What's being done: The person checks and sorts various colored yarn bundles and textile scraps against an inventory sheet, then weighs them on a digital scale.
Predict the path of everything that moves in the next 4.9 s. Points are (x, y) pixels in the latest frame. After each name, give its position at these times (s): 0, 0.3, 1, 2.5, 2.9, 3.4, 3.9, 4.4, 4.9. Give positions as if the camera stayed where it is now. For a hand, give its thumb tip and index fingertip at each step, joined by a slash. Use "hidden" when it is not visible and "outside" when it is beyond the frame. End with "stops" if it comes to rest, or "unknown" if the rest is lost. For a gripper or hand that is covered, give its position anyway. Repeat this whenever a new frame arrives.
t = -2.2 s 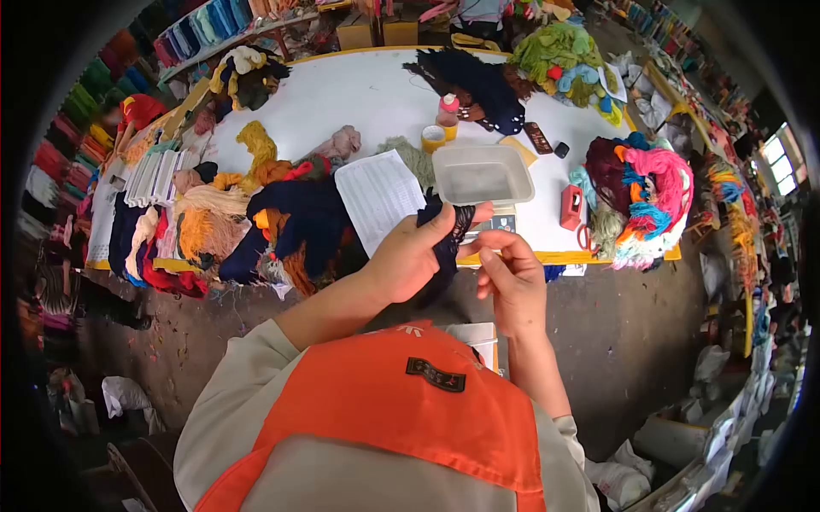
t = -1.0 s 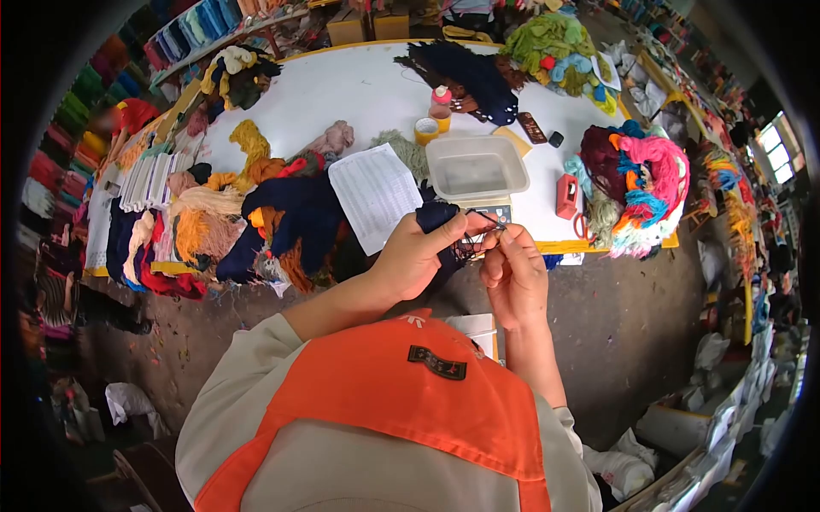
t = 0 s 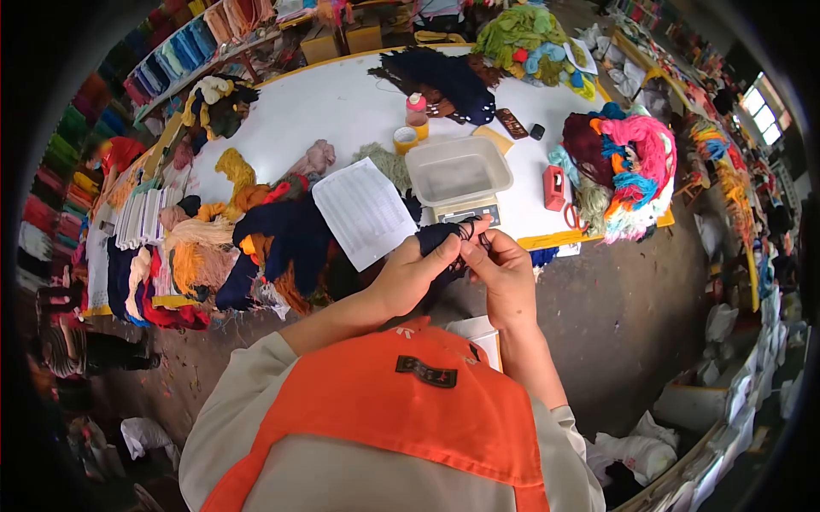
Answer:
small navy yarn bundle: (442, 241) (435, 239) (442, 252) (449, 253) (455, 261) (459, 261) (458, 255) (451, 253) (327, 299)
left hand: (456, 232)/(484, 224) (455, 238)/(476, 231) (457, 246)/(484, 234) (437, 212)/(483, 226) (446, 221)/(489, 232) (455, 229)/(487, 241) (467, 245)/(479, 246) (459, 240)/(469, 247) (217, 271)/(221, 275)
right hand: (465, 245)/(465, 241) (477, 243)/(478, 239) (466, 252)/(464, 251) (498, 239)/(490, 240) (471, 262)/(470, 250) (491, 252)/(483, 239) (481, 261)/(478, 245) (469, 253)/(465, 240) (520, 289)/(518, 296)

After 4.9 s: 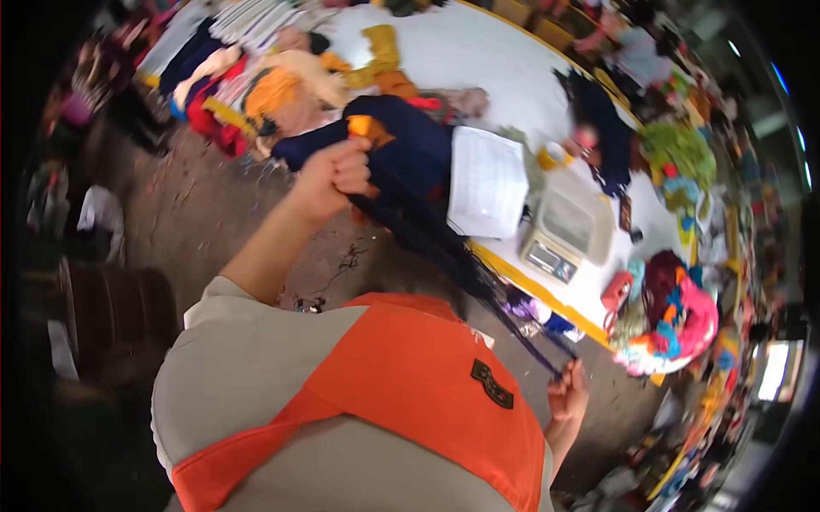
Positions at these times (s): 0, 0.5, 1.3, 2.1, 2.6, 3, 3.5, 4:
small navy yarn bundle: (455, 262) (525, 407) (396, 328) (303, 407) (280, 248) (306, 213) (395, 87) (292, 148)
left hand: (357, 140)/(361, 148) (189, 137)/(203, 127) (407, 318)/(419, 320) (301, 435)/(306, 430) (266, 222)/(281, 230) (271, 128)/(274, 138) (282, 121)/(284, 133) (261, 140)/(268, 147)
right hand: (580, 364)/(575, 368) (601, 432)/(592, 433) (396, 410)/(375, 395) (300, 440)/(305, 434) (351, 305)/(360, 296) (297, 209)/(318, 195) (413, 57)/(422, 55) (411, 112)/(427, 101)

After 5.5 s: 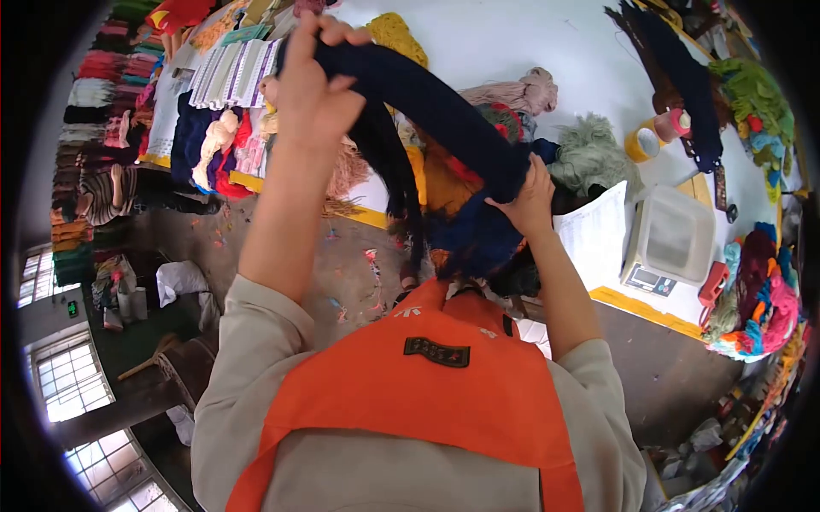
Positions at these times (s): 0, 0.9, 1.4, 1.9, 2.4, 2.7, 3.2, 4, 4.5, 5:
large navy yarn skein: (404, 90) (121, 235) (335, 407) (486, 482) (586, 489) (612, 468) (668, 445) (669, 417) (644, 339) (641, 294)
right hand: (492, 198)/(529, 153) (472, 243)/(472, 203) (344, 476)/(344, 472) (503, 497)/(521, 493) outside outside (672, 484)/(690, 467) (679, 428)/(690, 408) (662, 331)/(657, 324) (634, 391)/(635, 387)

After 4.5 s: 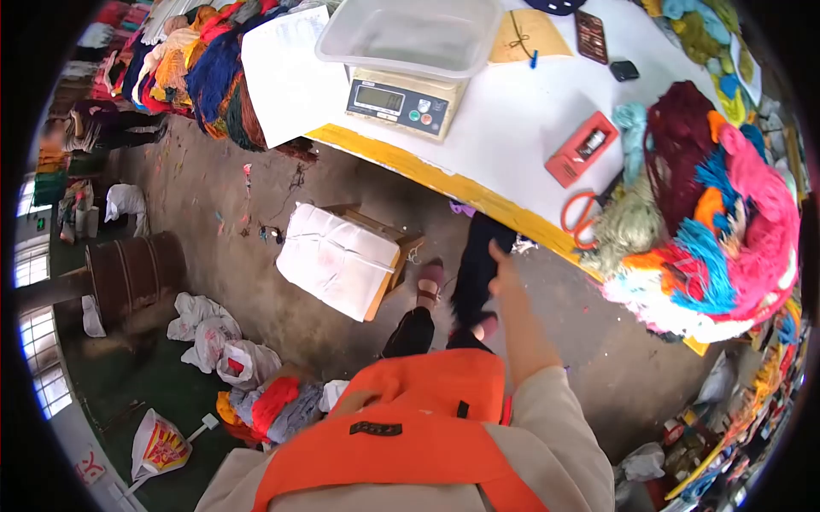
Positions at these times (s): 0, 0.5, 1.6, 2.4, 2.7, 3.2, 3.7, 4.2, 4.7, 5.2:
large navy yarn skein: (480, 262) (486, 203) (486, 203) (486, 203) hidden hidden hidden hidden hidden hidden
printed inventory sheet: (295, 74) (295, 74) (295, 74) (295, 74) (295, 50) (275, 28) (139, 40) (133, 51) (132, 53) (136, 57)
left hand: (373, 394)/(375, 386) (371, 392)/(376, 382) outside (121, 271)/(126, 270) (124, 227)/(131, 225) (110, 118)/(119, 106) (103, 66)/(111, 57) (100, 72)/(106, 64) stops
right hand: (495, 240)/(496, 236) (483, 356)/(490, 353) (418, 378)/(420, 380) (229, 145)/(250, 135) (234, 74)/(258, 54) (211, 31)/(230, 25) (100, 54)/(109, 34) (100, 70)/(105, 60) (97, 71)/(102, 64) unknown

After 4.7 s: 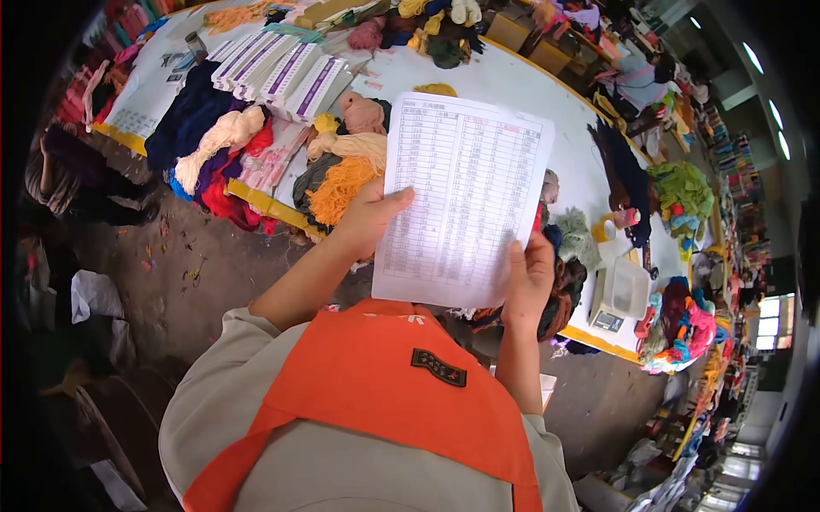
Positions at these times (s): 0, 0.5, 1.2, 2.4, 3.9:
printed inventory sheet: (463, 200) (472, 217) (483, 228) (483, 224) (498, 219)
left hand: (411, 192)/(423, 182) (433, 210)/(439, 203) (445, 224)/(453, 215) (447, 223)/(455, 217) (468, 201)/(479, 198)
right hand: (520, 245)/(525, 232) (651, 430)/(565, 439) (609, 438)/(495, 423) (507, 381)/(474, 352) (497, 378)/(487, 359)

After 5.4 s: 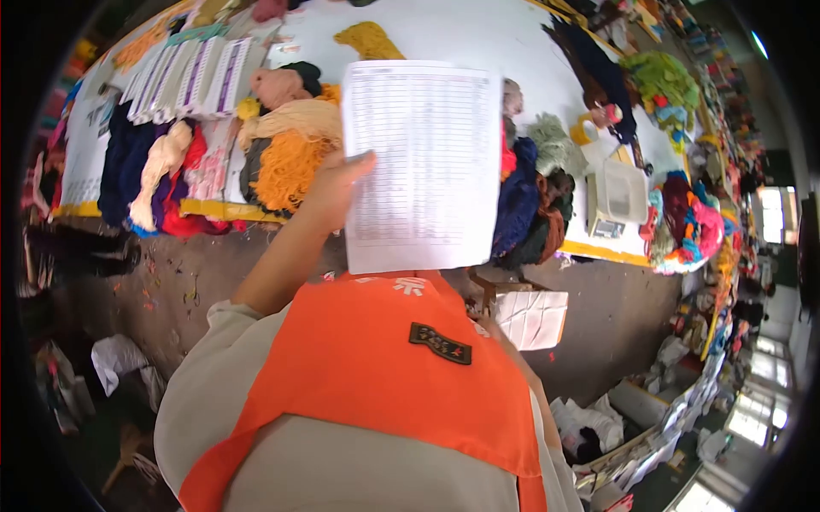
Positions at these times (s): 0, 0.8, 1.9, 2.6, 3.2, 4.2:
small navy yarn bundle: hidden (525, 152) (281, 119) hidden hidden hidden
printed inventory sheet: (423, 166) (320, 195) (168, 247) (227, 174) (245, 165) (249, 165)
left hand: (371, 156)/(382, 148) (283, 220)/(281, 211) (151, 279)/(155, 269) (184, 194)/(193, 176) (199, 186)/(211, 171) (205, 181)/(218, 167)
right hand: (475, 336)/(474, 323) (525, 158)/(529, 160) (324, 71)/(324, 72) (299, 215)/(301, 204) (320, 213)/(322, 208) (321, 212)/(321, 206)

